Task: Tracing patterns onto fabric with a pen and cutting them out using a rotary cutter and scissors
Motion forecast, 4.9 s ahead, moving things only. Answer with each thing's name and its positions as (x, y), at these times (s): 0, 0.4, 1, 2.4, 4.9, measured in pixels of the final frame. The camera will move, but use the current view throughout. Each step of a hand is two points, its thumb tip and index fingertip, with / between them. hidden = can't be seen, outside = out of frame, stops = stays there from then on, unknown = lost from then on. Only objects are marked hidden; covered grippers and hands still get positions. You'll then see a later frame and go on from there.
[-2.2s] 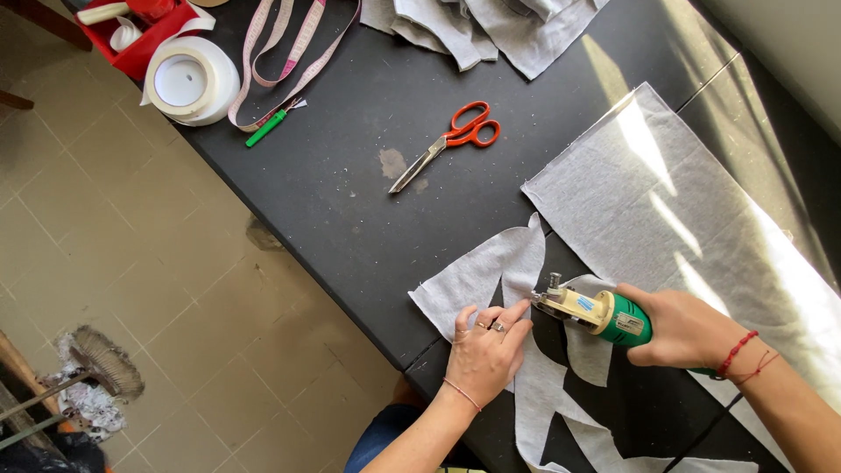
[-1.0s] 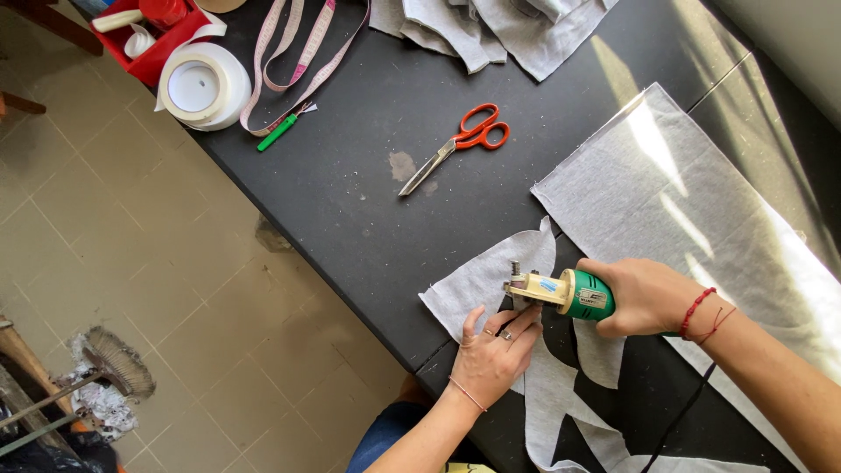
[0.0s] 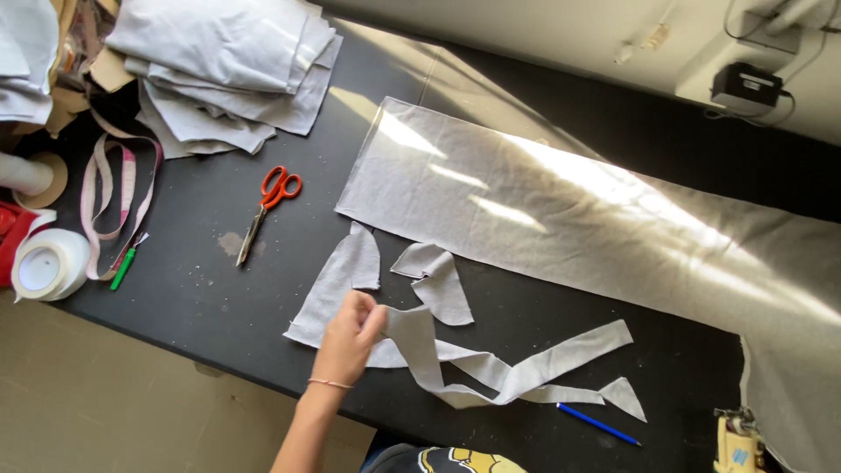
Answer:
green electric rotary cutter: (640, 405) (733, 451) hidden hidden hidden
long narrow gray fabric strip: (460, 392) (461, 340) (539, 325) (166, 347) (152, 228)
gray fabric scrap with long tail: (336, 289) (336, 289) (336, 289) outside hidden
left hand: (383, 310)/(375, 313) (342, 330)/(327, 324) (537, 342)/(530, 319) outside (360, 234)/(361, 194)

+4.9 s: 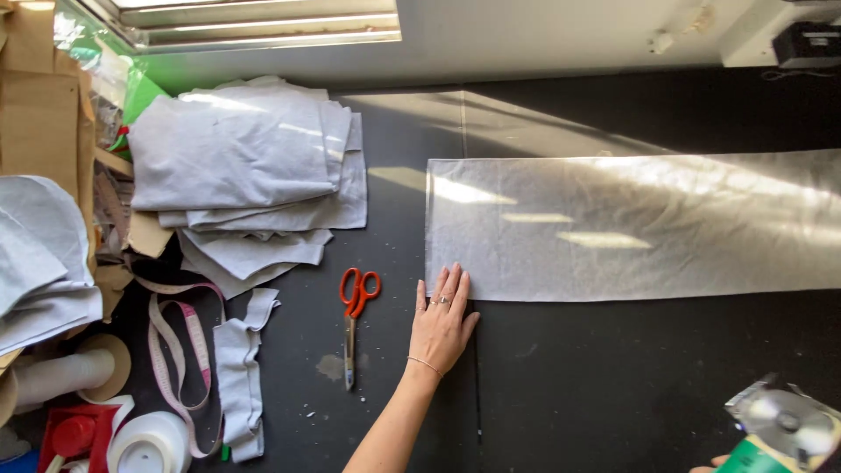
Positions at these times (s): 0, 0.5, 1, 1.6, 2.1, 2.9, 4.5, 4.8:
green electric rotary cutter: hidden (443, 383) (424, 360) (423, 333) (422, 308) (425, 255) (548, 394) (524, 386)
left hand: (475, 313)/(468, 275) (401, 292)/(397, 296) (396, 286)/(389, 295) (391, 287)/(385, 294) (400, 291)/(397, 277) (396, 294)/(389, 293) outside (453, 315)/(461, 303)

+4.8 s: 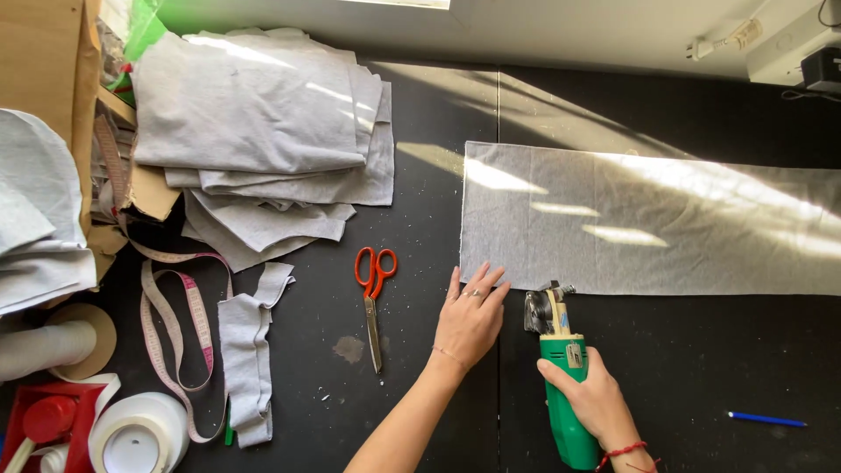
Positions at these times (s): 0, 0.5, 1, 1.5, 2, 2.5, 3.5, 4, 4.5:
green electric rotary cutter: (565, 371) (558, 327) (556, 249) (555, 176) (655, 364) (643, 353) (638, 230) (633, 179) (678, 355)
gray fabric rectangle: hidden hidden hidden hidden hidden hidden (576, 214) (577, 228) (483, 410)
left hand: (498, 298)/(508, 286) (501, 285)/(510, 283) (503, 286)/(510, 282) (505, 284)/(512, 279) (547, 319)/(560, 311) (583, 311)/(597, 290) (586, 306)/(599, 283) (582, 321)/(596, 303) (447, 468)/(418, 468)
right hand: (543, 362)/(559, 363) (536, 313)/(554, 324) (536, 235)/(549, 244) (536, 161)/(562, 171) (638, 373)/(651, 356) (621, 345)/(632, 345) (620, 217)/(629, 227) (613, 178)/(626, 182) (653, 370)/(701, 352)

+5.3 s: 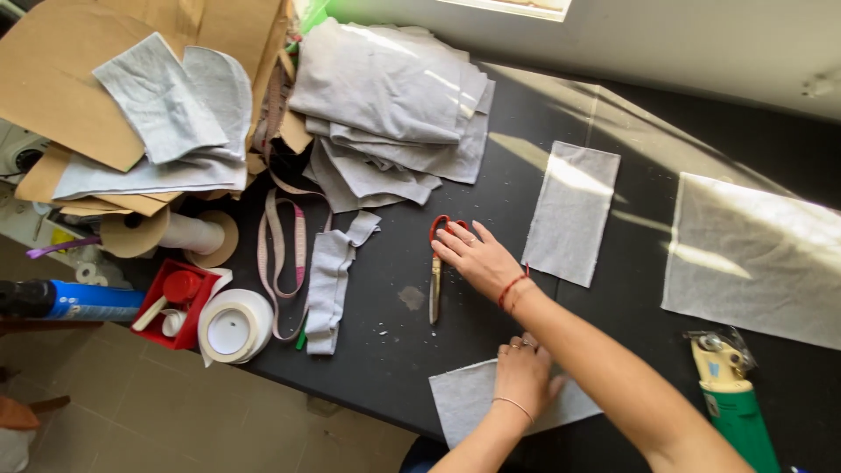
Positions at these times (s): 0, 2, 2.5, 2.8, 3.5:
red-handled scissors: (436, 263) outside outside outside outside
gray fabric rectangle: (493, 398) (518, 422) (531, 424) (535, 432) (546, 431)
left hand: (562, 379)/(543, 351) (545, 410)/(534, 382) (553, 416)/(555, 402) (571, 446)/(569, 431) (589, 471)/(583, 455)
right hand: (457, 258)/(435, 244) outside outside outside outside

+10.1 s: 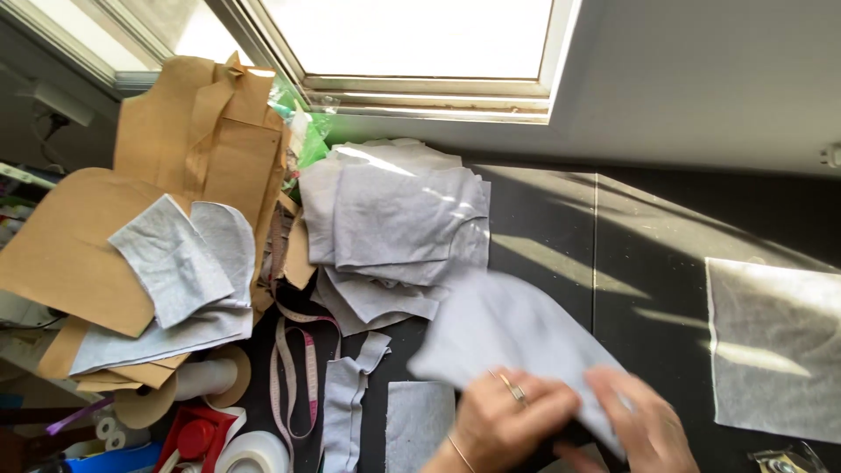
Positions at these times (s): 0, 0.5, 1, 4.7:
large gray fabric piece with curved edge: (519, 342) (606, 412) (556, 396) (556, 396)
folded gray fabric panel: (401, 217) (401, 217) (401, 217) (374, 208)
left hand: (551, 390)/(561, 393) (475, 407)/(507, 398) (421, 261)/(432, 230) (383, 223)/(376, 215)
right hand: (584, 429)/(607, 375) (736, 455)/(683, 408) unknown

